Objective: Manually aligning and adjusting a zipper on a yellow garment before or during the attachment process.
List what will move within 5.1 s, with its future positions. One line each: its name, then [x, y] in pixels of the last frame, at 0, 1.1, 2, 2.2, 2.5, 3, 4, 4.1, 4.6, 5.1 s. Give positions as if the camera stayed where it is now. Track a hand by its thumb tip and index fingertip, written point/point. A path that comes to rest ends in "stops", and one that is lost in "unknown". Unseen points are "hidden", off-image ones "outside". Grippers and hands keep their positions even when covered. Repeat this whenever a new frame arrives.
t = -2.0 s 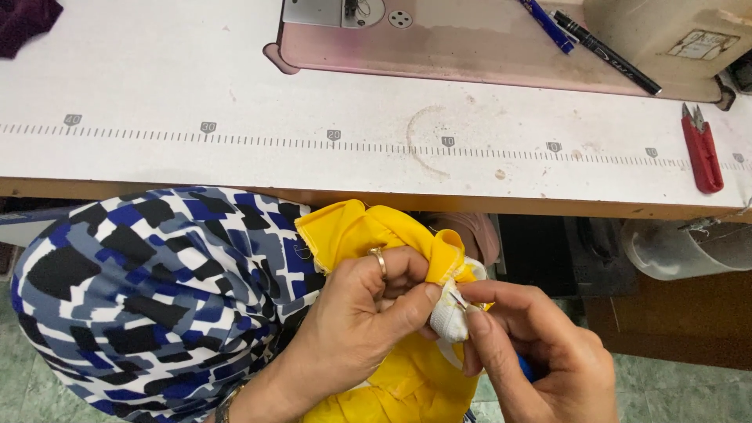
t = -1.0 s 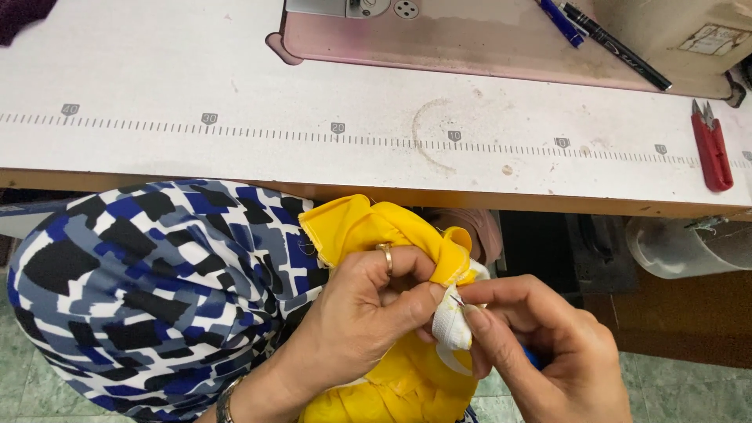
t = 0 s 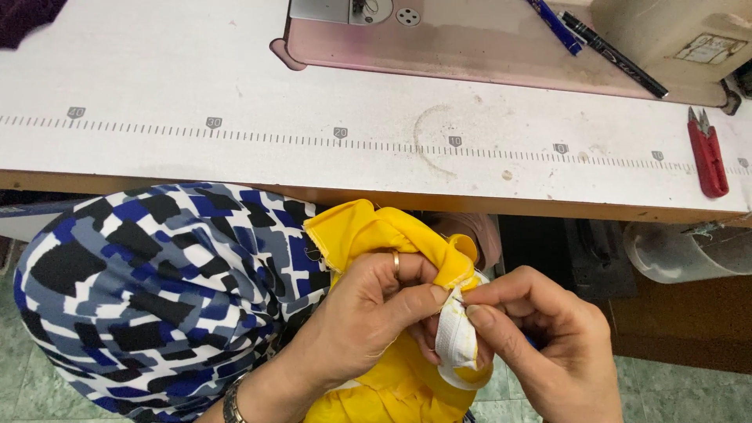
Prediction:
yellow garment with white zipper: [405, 350] [408, 350] [442, 342] [446, 344] [447, 339] [447, 341] [449, 355] [449, 354] [457, 350] [433, 355]
blue seam ripper: [531, 341] hidden [515, 329] [513, 324] [522, 325] [523, 329] [519, 328] [515, 325] [527, 327] [520, 335]
left hand: [449, 290]/[456, 312] [458, 293]/[449, 333] [477, 267]/[475, 291] [477, 269]/[471, 294] [474, 269]/[465, 295] [470, 272]/[461, 292] [470, 299]/[469, 305] [466, 301]/[462, 307] [462, 284]/[449, 291] [459, 281]/[502, 282]
right hand: [473, 312]/[468, 309] [475, 309]/[481, 325] [458, 296]/[496, 275] [473, 294]/[493, 280] [489, 295]/[485, 286] [490, 303]/[492, 288] [492, 301]/[484, 291] [489, 301]/[487, 295] [485, 311]/[488, 314] [474, 325]/[484, 331]

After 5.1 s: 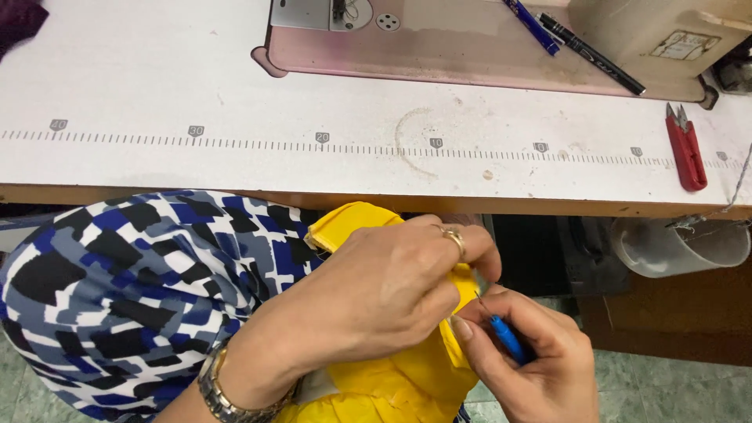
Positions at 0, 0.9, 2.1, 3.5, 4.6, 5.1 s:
yellow garment with white zipper: [417, 355] [442, 347] [423, 341] [430, 342] [425, 342] [434, 338]
blue seam ripper: [503, 333] [539, 308] [512, 334] [503, 357] hidden hidden
left hand: [438, 281]/[481, 280] [433, 284]/[446, 274] [460, 293]/[465, 279] [452, 268]/[457, 258] [451, 278]/[441, 260] [449, 278]/[432, 276]
right hand: [458, 323]/[468, 330] [504, 287]/[502, 303] [474, 314]/[476, 326] [472, 305]/[467, 271] [473, 299]/[465, 289] [482, 281]/[472, 282]

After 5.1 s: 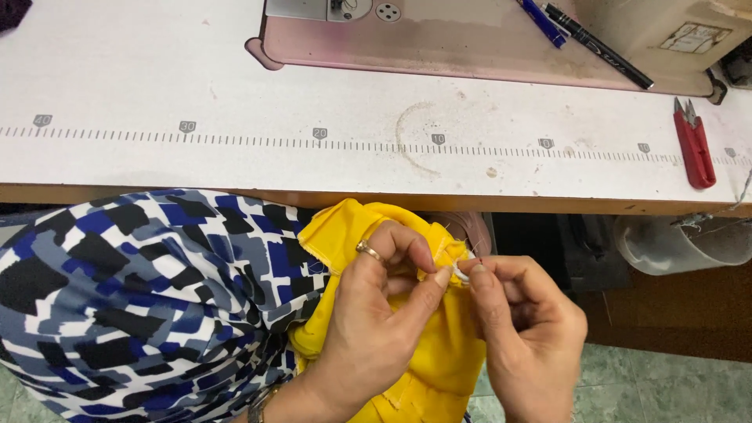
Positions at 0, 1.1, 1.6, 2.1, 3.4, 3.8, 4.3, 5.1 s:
blue seam ripper: hidden hidden [502, 347] hidden hidden hidden [509, 288] [505, 293]
left hand: [446, 270]/[427, 268] [438, 264]/[410, 273] [439, 267]/[412, 275] [440, 268]/[407, 285] [445, 280]/[409, 294] [447, 277]/[414, 300] [433, 266]/[406, 286] [431, 267]/[409, 284]
right hand: [480, 273]/[469, 275] [481, 302]/[464, 274] [467, 294]/[461, 263] [468, 290]/[463, 265] [464, 282]/[465, 303] [464, 276]/[465, 309] [475, 260]/[467, 262] [472, 270]/[475, 265]

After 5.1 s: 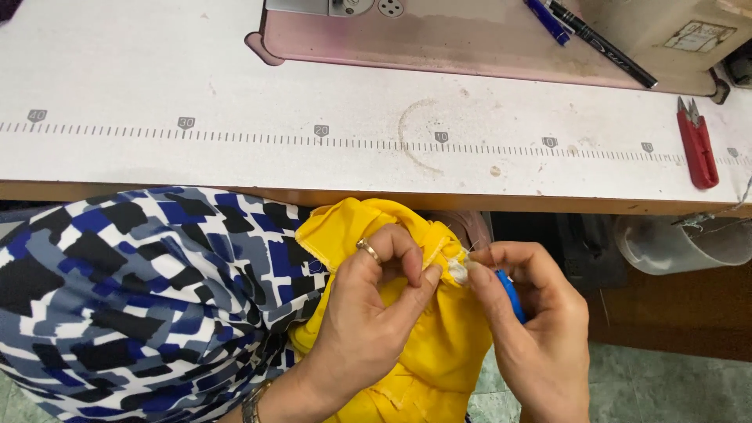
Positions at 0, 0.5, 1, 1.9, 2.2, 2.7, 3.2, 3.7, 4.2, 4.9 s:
blue seam ripper: [509, 293] [501, 339] [498, 337] [495, 335] [493, 335] [487, 332] [491, 334] [492, 333] [491, 330] [497, 319]
left hand: [435, 266]/[414, 284] [437, 265]/[413, 276] [435, 265]/[411, 276] [435, 271]/[411, 274] [435, 273]/[414, 274] [434, 265]/[415, 266] [433, 264]/[411, 267] [434, 265]/[413, 269] [435, 269]/[410, 272] [440, 274]/[415, 277]
right hand: [475, 269]/[479, 264] [469, 293]/[465, 260] [464, 290]/[460, 261] [462, 293]/[455, 276] [458, 296]/[455, 279] [456, 290]/[450, 281] [459, 292]/[455, 260] [458, 291]/[454, 262] [463, 291]/[452, 268] [491, 268]/[478, 279]

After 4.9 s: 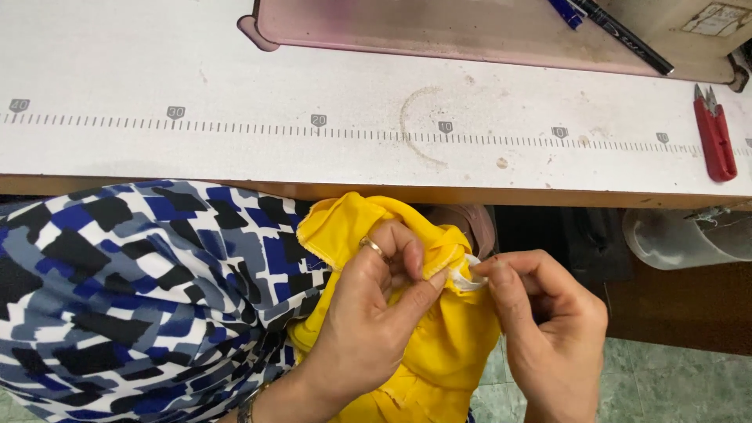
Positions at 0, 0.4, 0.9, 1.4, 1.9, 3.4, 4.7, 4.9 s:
yellow garment with white zipper: [428, 329] [440, 339] [430, 330] [429, 333] [427, 332] [444, 339] [436, 350] [429, 355]
blue seam ripper: [502, 319] [505, 312] [508, 301] [507, 352] [507, 349] [520, 313] [501, 327] [505, 328]
left hand: [443, 273]/[416, 276] [438, 289]/[430, 294] [444, 275]/[413, 284] [445, 274]/[414, 282] [444, 271]/[413, 282] [449, 286]/[424, 302] [449, 302]/[436, 301] [453, 300]/[435, 301]
right hand: [496, 265]/[482, 276] [465, 294]/[468, 289] [470, 281]/[469, 291] [471, 302]/[466, 267] [472, 297]/[462, 265] [478, 297]/[483, 293] [462, 305]/[465, 318] [462, 309]/[468, 320]

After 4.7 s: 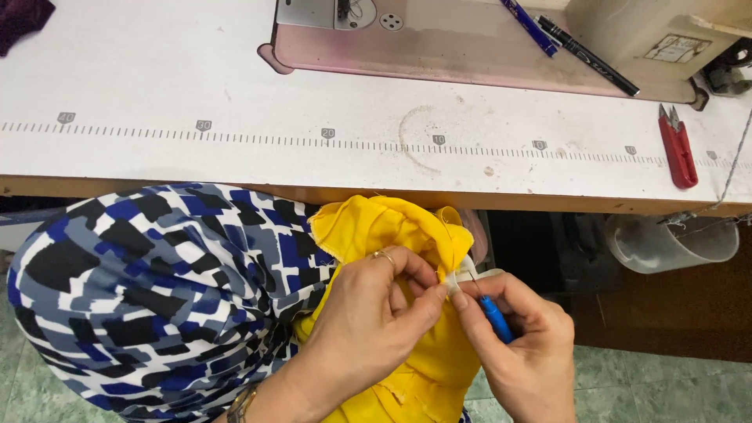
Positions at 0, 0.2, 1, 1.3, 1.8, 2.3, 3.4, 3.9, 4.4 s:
yellow garment with white zipper: [435, 336] [429, 341] [418, 340] [419, 342] [414, 338] [418, 339] [427, 339] [416, 345] [430, 343]
blue seam ripper: [492, 315] [495, 316] [499, 317] [496, 317] [505, 314] [502, 315] hidden hidden [507, 312]
left hand: [446, 292]/[434, 292] [449, 291]/[434, 293] [443, 279]/[429, 281] [455, 285]/[438, 289] [450, 286]/[436, 284] [451, 282]/[435, 292] [445, 279]/[441, 291] [453, 289]/[445, 303] [448, 285]/[440, 301]
right hand: [458, 296]/[461, 309] [458, 300]/[463, 310] [468, 295]/[467, 307] [463, 297]/[463, 308] [475, 292]/[473, 305] [474, 291]/[470, 288] [469, 302]/[458, 282] [476, 297]/[471, 303] [466, 292]/[467, 295]

